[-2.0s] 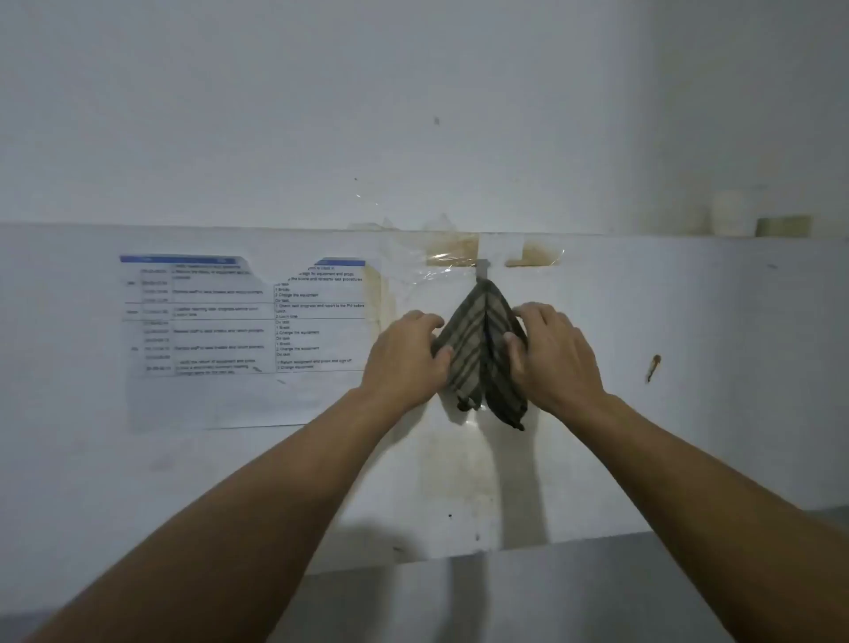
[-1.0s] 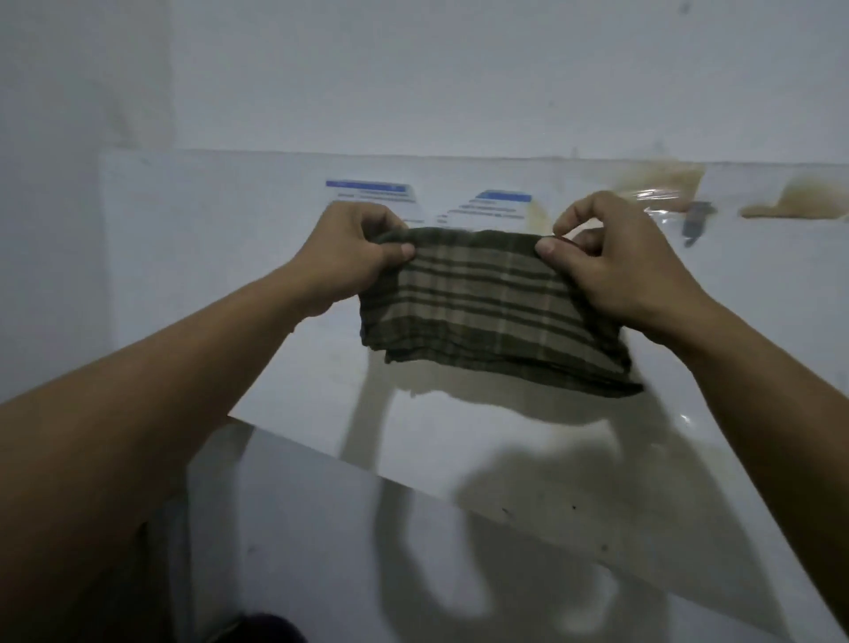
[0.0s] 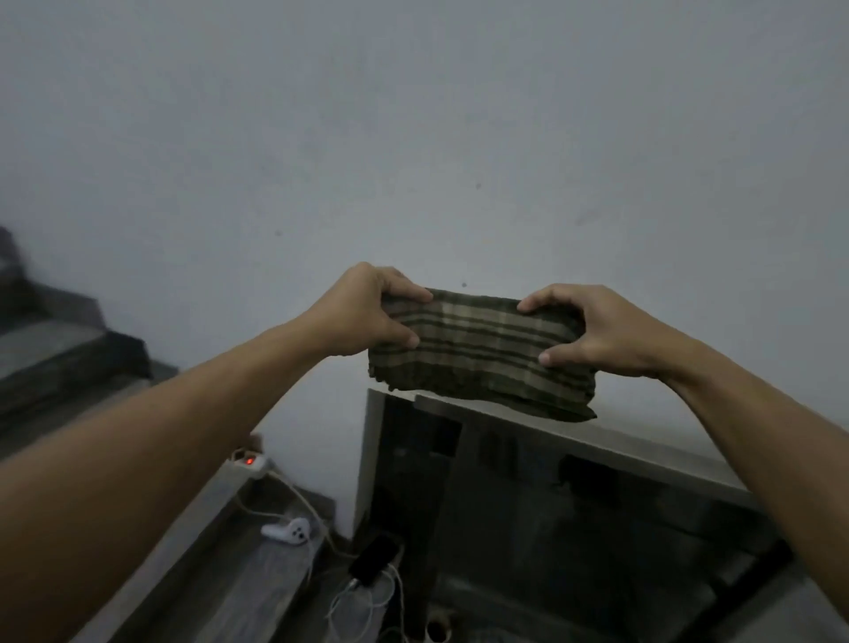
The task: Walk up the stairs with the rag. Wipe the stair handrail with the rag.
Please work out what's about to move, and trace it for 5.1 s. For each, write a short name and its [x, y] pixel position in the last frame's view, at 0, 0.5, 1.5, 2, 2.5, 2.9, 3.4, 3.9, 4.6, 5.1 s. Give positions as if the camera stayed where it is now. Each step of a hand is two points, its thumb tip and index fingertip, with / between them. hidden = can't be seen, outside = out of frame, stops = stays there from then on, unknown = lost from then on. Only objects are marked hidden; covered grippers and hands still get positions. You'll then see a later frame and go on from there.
green plaid rag: [478, 347] [206, 303] outside outside hidden hidden hidden hidden hidden hidden
left hand: [420, 341]/[433, 301] [130, 318]/[135, 278] outside unknown
right hand: [540, 359]/[521, 314] [266, 286]/[234, 267] outside outside unknown

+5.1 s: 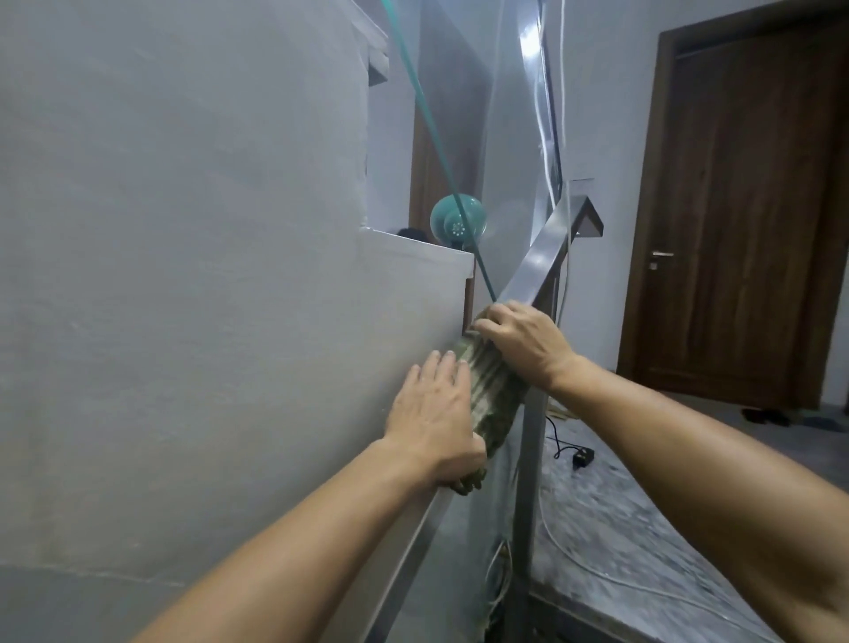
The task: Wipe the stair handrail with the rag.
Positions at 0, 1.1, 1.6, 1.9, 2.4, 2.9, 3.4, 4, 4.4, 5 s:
green plaid rag: [488, 388] [461, 412] [375, 578] outside outside outside hidden hidden hidden hidden
left hand: [476, 425]/[464, 356] [463, 455]/[440, 401] outside/[326, 573] outside outside unknown
right hand: [501, 338]/[494, 338] [468, 376]/[459, 345] [405, 552]/[387, 473] outside/[296, 598] outside outside unknown

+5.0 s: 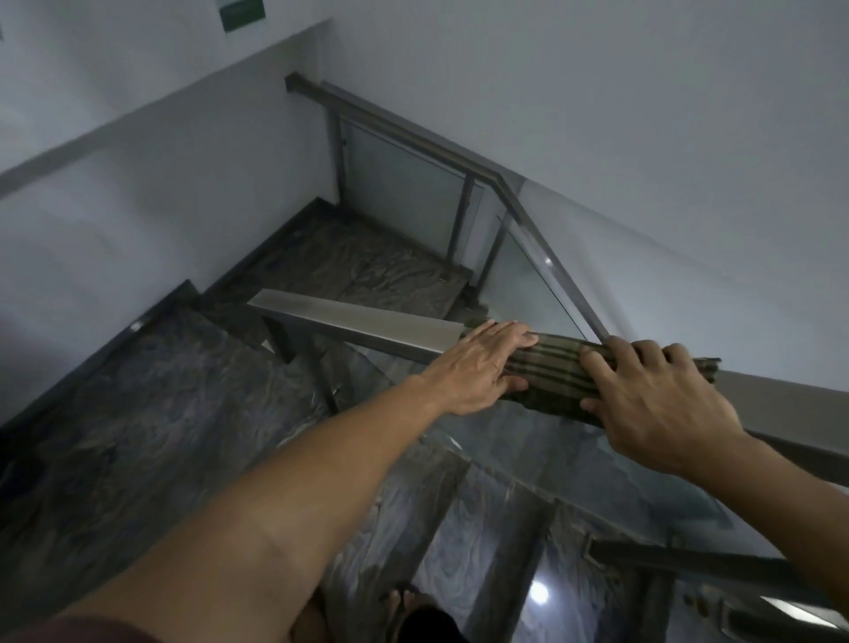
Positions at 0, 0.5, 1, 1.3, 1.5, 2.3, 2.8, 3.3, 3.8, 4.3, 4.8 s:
green plaid rag: [560, 371] [419, 339] [326, 318] [296, 312] [282, 308] [264, 295] [263, 298] [263, 301] [275, 314] [281, 330] [296, 317]
left hand: [522, 380]/[529, 332] [403, 349]/[410, 313] [316, 326]/[323, 298] [290, 319]/[298, 294] [276, 316]/[284, 292] [239, 303]/[266, 281] [260, 307]/[279, 290] [247, 296]/[268, 302] [295, 312]/[284, 304] [295, 312]/[291, 325] [297, 300]/[312, 325]
right hand: [583, 401]/[594, 360] [420, 356]/[441, 330] [323, 329]/[342, 309] [289, 322]/[310, 303] [277, 319]/[294, 299] [263, 308]/[286, 291] [251, 303]/[265, 290] [254, 309]/[257, 307] [263, 322]/[262, 317] [271, 337]/[276, 353] [283, 316]/[284, 336]

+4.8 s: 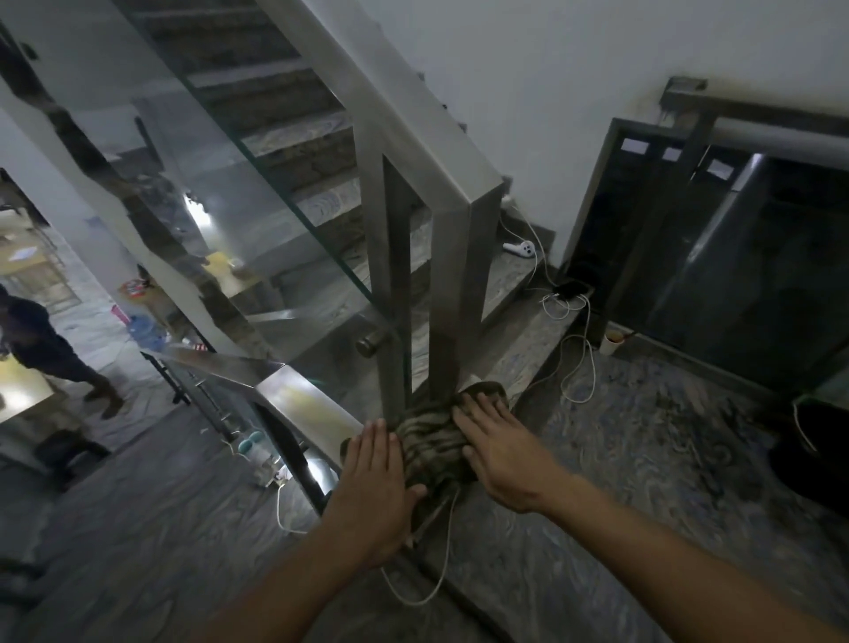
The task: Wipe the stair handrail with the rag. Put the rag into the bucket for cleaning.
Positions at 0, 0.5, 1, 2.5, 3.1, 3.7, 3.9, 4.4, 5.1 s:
green plaid rag: [432, 444] [386, 454] [332, 436] [371, 512] outside outside outside outside outside
left hand: [431, 477]/[393, 423] [357, 452]/[345, 397] [308, 410]/[317, 364] [342, 502]/[358, 448] outside [724, 602]/[724, 603] [754, 531]/[760, 530] [823, 401]/[836, 405] outside
right hand: [467, 442]/[457, 403] [422, 463]/[437, 448] [347, 475]/[377, 445] [406, 561]/[385, 527] outside outside outside outside outside

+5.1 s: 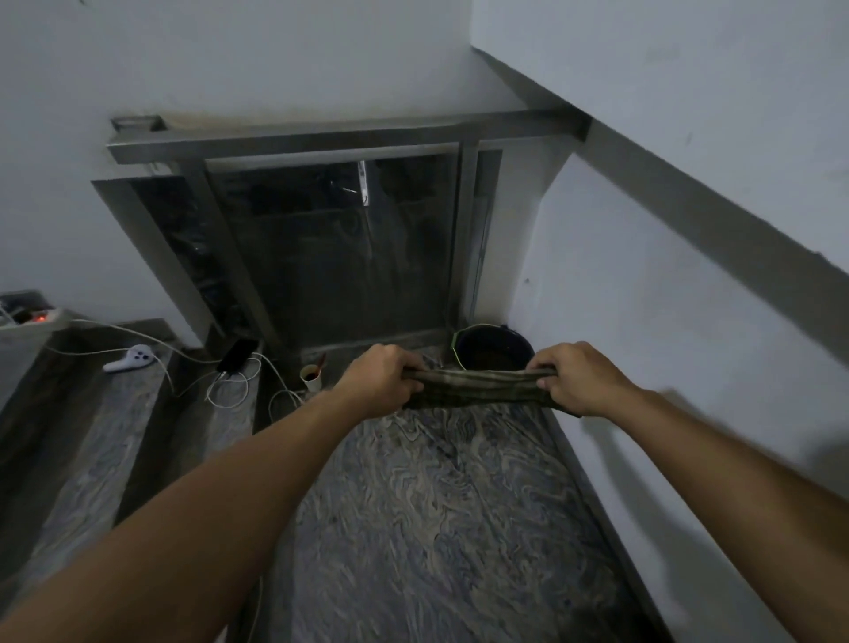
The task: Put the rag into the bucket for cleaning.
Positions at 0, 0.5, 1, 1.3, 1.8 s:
green plaid rag: [480, 387] [469, 307] [464, 324] [477, 344] [486, 352]
left hand: [419, 386]/[429, 381] [424, 302]/[429, 300] [435, 315]/[437, 314] [450, 335]/[454, 333] [466, 346]/[467, 343]
right hand: [539, 379]/[525, 376] [514, 301]/[500, 303] [494, 327]/[485, 327] [505, 348]/[498, 346] [509, 353]/[504, 352]

